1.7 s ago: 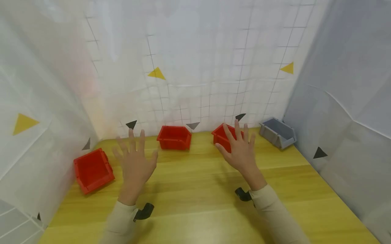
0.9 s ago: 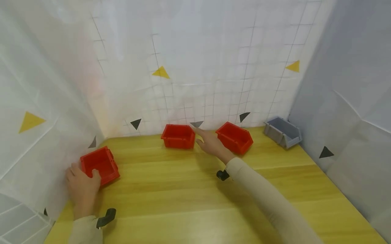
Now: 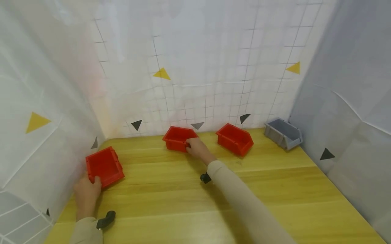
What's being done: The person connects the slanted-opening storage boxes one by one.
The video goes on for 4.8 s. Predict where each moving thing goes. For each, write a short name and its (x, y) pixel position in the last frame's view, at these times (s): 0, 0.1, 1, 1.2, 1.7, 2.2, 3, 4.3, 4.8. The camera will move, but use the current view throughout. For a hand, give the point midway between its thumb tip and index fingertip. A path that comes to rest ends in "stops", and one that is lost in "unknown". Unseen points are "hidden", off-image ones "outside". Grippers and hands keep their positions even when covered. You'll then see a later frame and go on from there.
red storage box: (104, 167) (105, 167) (97, 148) (97, 146) (104, 145) (124, 145) (151, 151) (181, 174) (183, 177)
red storage box: (180, 139) (180, 139) (180, 120) (179, 118) (185, 116) (192, 119) (211, 136) (224, 163) (222, 167)
left hand: (97, 179) (98, 179) (88, 165) (88, 164) (95, 160) (115, 158) (143, 158) (175, 179) (176, 181)
right hand: (190, 149) (190, 149) (189, 132) (188, 129) (192, 130) (199, 134) (211, 156) (222, 180) (216, 183)

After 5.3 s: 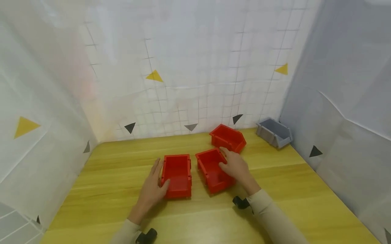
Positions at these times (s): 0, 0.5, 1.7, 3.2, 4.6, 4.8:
red storage box: (215, 170) (215, 168) (207, 165) (206, 169) stops
right hand: (224, 156) (226, 158) (220, 156) (219, 161) (205, 150) (196, 153)

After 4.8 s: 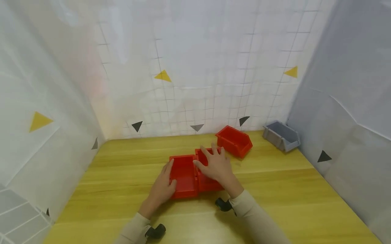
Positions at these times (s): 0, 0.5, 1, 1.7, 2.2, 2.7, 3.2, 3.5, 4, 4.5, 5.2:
red storage box: (184, 176) (184, 177) (184, 176) (183, 177) (183, 176) (183, 177) (182, 177) (182, 177) (178, 175) (174, 173) (173, 174)
red storage box: (210, 171) (210, 173) (210, 173) (210, 174) (210, 175) (211, 174) (211, 174) (211, 174) (206, 172) (202, 170) (201, 171)
red storage box: (234, 141) (234, 141) (234, 141) (234, 141) (234, 141) (234, 141) (232, 141) (231, 147) (232, 143) (230, 148) (228, 158)
left hand: (179, 169) (179, 169) (178, 169) (178, 169) (178, 168) (177, 168) (177, 168) (177, 168) (174, 167) (169, 165) (169, 165)
right hand: (202, 154) (201, 158) (201, 158) (201, 159) (201, 159) (231, 133) (243, 134) (243, 140) (247, 142) (245, 145) (243, 154)

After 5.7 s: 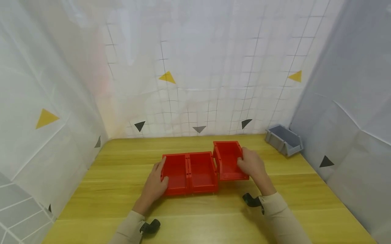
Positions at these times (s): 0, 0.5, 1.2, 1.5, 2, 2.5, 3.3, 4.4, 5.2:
right hand: (245, 158) (244, 159) (245, 161) (235, 150) (204, 147) (204, 149) (204, 150) stops

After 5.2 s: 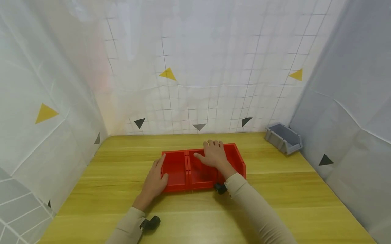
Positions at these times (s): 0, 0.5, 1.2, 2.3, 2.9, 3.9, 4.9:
red storage box: (231, 161) (231, 162) (231, 163) (230, 165) (230, 165) (225, 167) (225, 167)
right hand: (204, 150) (204, 150) (204, 150) (204, 151) (204, 153) (238, 135) (278, 140)

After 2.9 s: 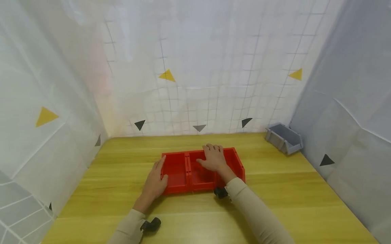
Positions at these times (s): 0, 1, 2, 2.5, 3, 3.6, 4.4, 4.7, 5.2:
gray storage box: (284, 138) (284, 138) (277, 141) (275, 147) (275, 150) (271, 143) (263, 147) (259, 149) (255, 153)
right hand: (204, 154) (238, 136) (279, 140) (289, 141) (291, 147) (287, 141) (276, 141) (272, 143) (268, 146)

